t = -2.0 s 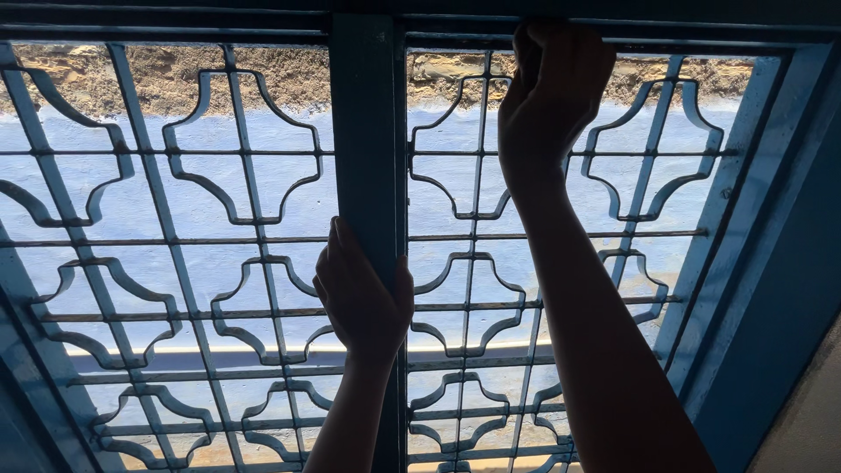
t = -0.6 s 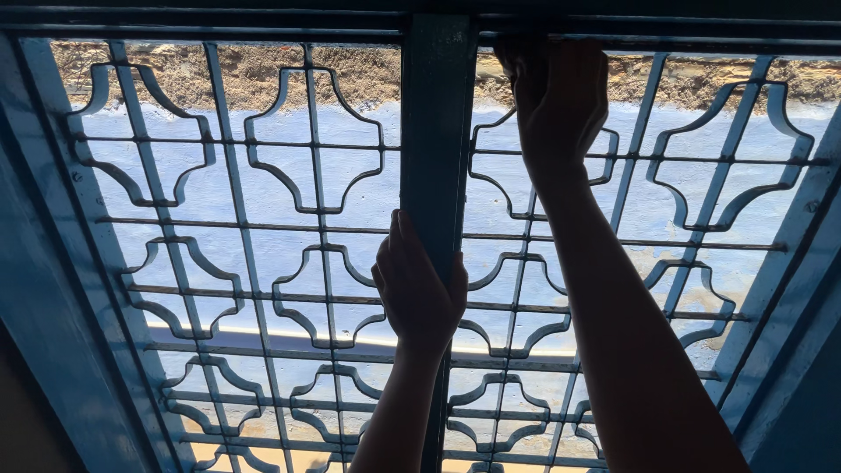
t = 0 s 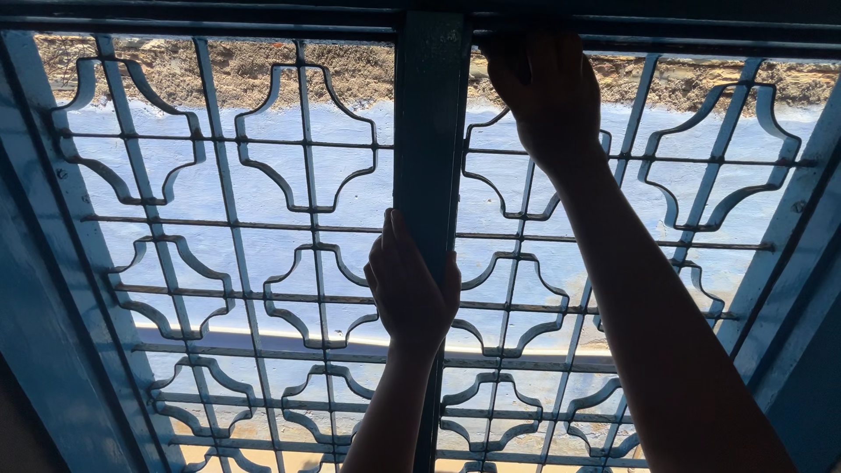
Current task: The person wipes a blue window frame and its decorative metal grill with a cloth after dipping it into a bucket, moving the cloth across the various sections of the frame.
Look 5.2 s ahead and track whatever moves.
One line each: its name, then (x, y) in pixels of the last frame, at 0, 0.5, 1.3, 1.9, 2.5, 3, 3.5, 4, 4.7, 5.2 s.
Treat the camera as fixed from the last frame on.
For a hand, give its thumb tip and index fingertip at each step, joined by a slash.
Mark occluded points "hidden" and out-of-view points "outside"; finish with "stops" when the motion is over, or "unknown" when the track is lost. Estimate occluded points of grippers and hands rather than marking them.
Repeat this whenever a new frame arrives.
dark crumpled cloth: (506, 50) (645, 53) (576, 46) (528, 34) outside outside (806, 41) (759, 46) (650, 105) (675, 75)
left hand: (450, 252)/(394, 215) (442, 252)/(405, 213) (488, 216)/(456, 163) (474, 136)/(452, 66) (455, 139)/(450, 64) (458, 139)/(453, 67) (460, 132)/(453, 63) (460, 136)/(455, 66) (456, 135)/(451, 67) (454, 136)/(451, 72)
right hand: (513, 62)/(497, 50) (644, 77)/(640, 64) (589, 50)/(584, 39) (533, 45)/(525, 25) outside outside (823, 40)/(823, 45) (775, 33)/(770, 38) (646, 89)/(654, 86) (672, 67)/(681, 46)

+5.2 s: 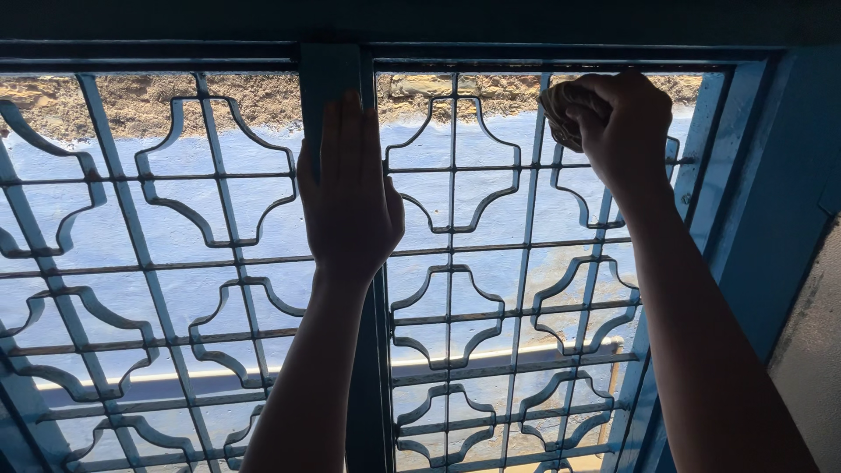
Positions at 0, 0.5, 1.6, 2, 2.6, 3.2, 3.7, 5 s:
dark crumpled cloth: (568, 113) (522, 127) (499, 132) (522, 157) (539, 123) (469, 104) (404, 116) (437, 165)
right hand: (565, 107)/(569, 89) (524, 130)/(530, 119) (500, 137)/(505, 117) (522, 158)/(538, 152) (542, 124)/(541, 111) (469, 95)/(473, 82) (402, 105)/(411, 99) (438, 167)/(437, 159)

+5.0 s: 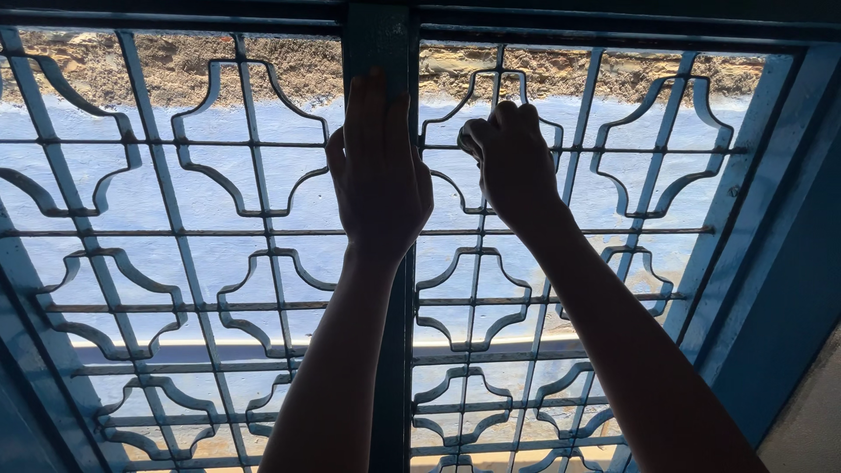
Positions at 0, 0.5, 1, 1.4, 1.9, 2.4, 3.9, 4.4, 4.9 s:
dark crumpled cloth: (472, 139) (504, 140) (551, 158) (532, 170) (506, 230) (431, 151) (558, 186) (536, 220) (465, 244)
right hand: (472, 141)/(472, 133) (509, 140)/(508, 120) (560, 165)/(556, 151) (526, 171)/(525, 166) (499, 216)/(493, 208) (431, 166)/(429, 147) (559, 197)/(570, 177) (535, 219)/(536, 216) (473, 233)/(474, 220)

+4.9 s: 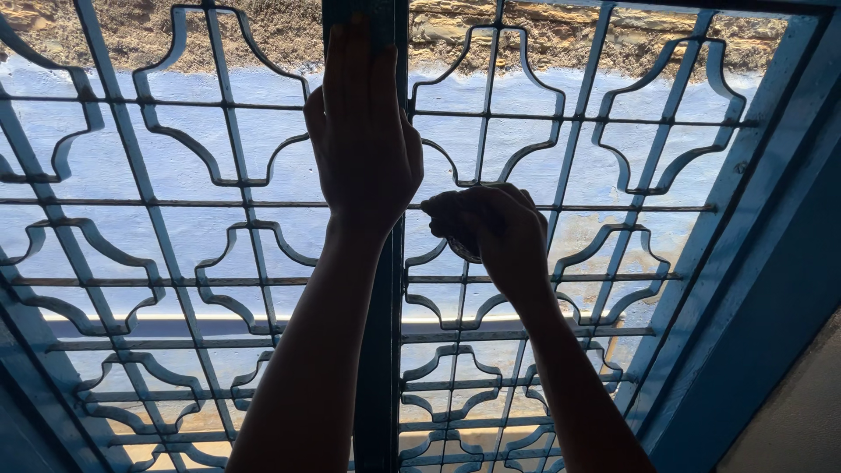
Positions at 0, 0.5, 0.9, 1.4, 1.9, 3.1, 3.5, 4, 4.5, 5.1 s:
dark crumpled cloth: (456, 221) (451, 204) (502, 205) (446, 228) (588, 164) (587, 137) (613, 196) (697, 203) (678, 184) (647, 216)
left hand: (388, 113)/(377, 54) (387, 114)/(380, 54) (385, 113)/(376, 50) (384, 106)/(376, 47) (385, 100)/(376, 41) (380, 106)/(368, 41) (377, 100)/(365, 45) (380, 101)/(367, 40) (379, 99)/(366, 37) (374, 97)/(364, 36)
right hand: (464, 209)/(466, 196) (458, 220)/(456, 199) (502, 205)/(510, 195) (453, 231)/(457, 210) (595, 171)/(603, 153) (586, 149)/(581, 141) (611, 215)/(616, 201) (710, 197)/(723, 185) (686, 183)/(690, 174) (662, 209)/(650, 208)

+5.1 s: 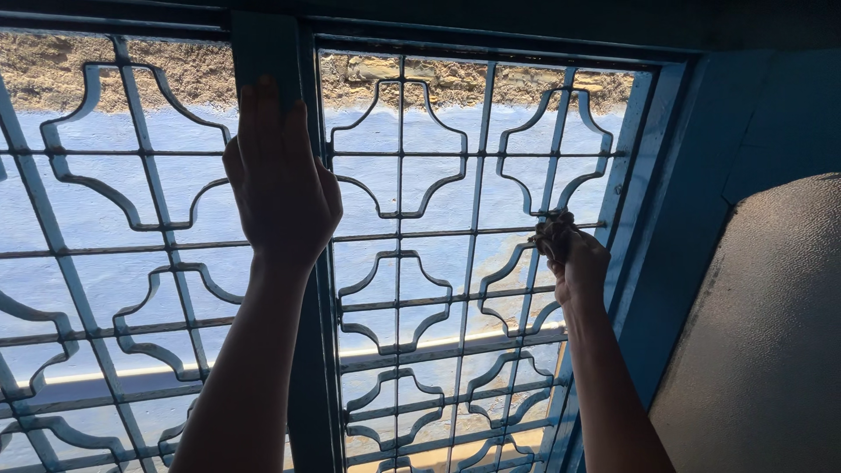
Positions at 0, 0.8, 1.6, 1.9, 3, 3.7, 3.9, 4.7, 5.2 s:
dark crumpled cloth: (555, 236) (510, 236) (604, 123) (611, 141) (598, 156) (585, 145) (589, 114) (553, 132) (521, 159)
right hand: (565, 230)/(556, 230) (540, 223)/(547, 212) (615, 123)/(622, 99) (618, 141)/(634, 138) (610, 149)/(621, 142) (593, 123)/(605, 116) (601, 91)/(610, 83) (564, 114)/(576, 112) (530, 164)/(534, 147)

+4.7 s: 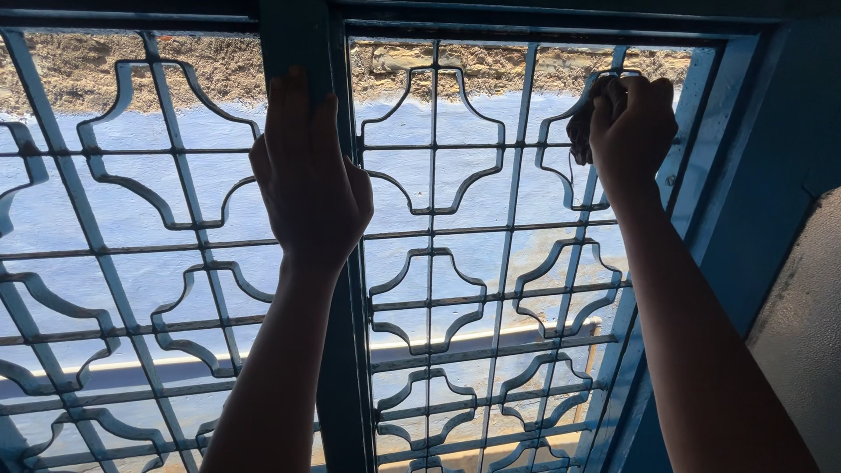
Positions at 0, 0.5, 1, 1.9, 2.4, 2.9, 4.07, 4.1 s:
dark crumpled cloth: (591, 118) (557, 149) (567, 171) (628, 172) (619, 183) (589, 220) (540, 210) (540, 209)
right hand: (605, 98)/(618, 96) (566, 155)/(571, 136) (577, 175)/(578, 153) (633, 155)/(640, 144) (636, 163)/(637, 155) (590, 187)/(596, 176) (535, 233)/(526, 203) (541, 232)/(528, 203)

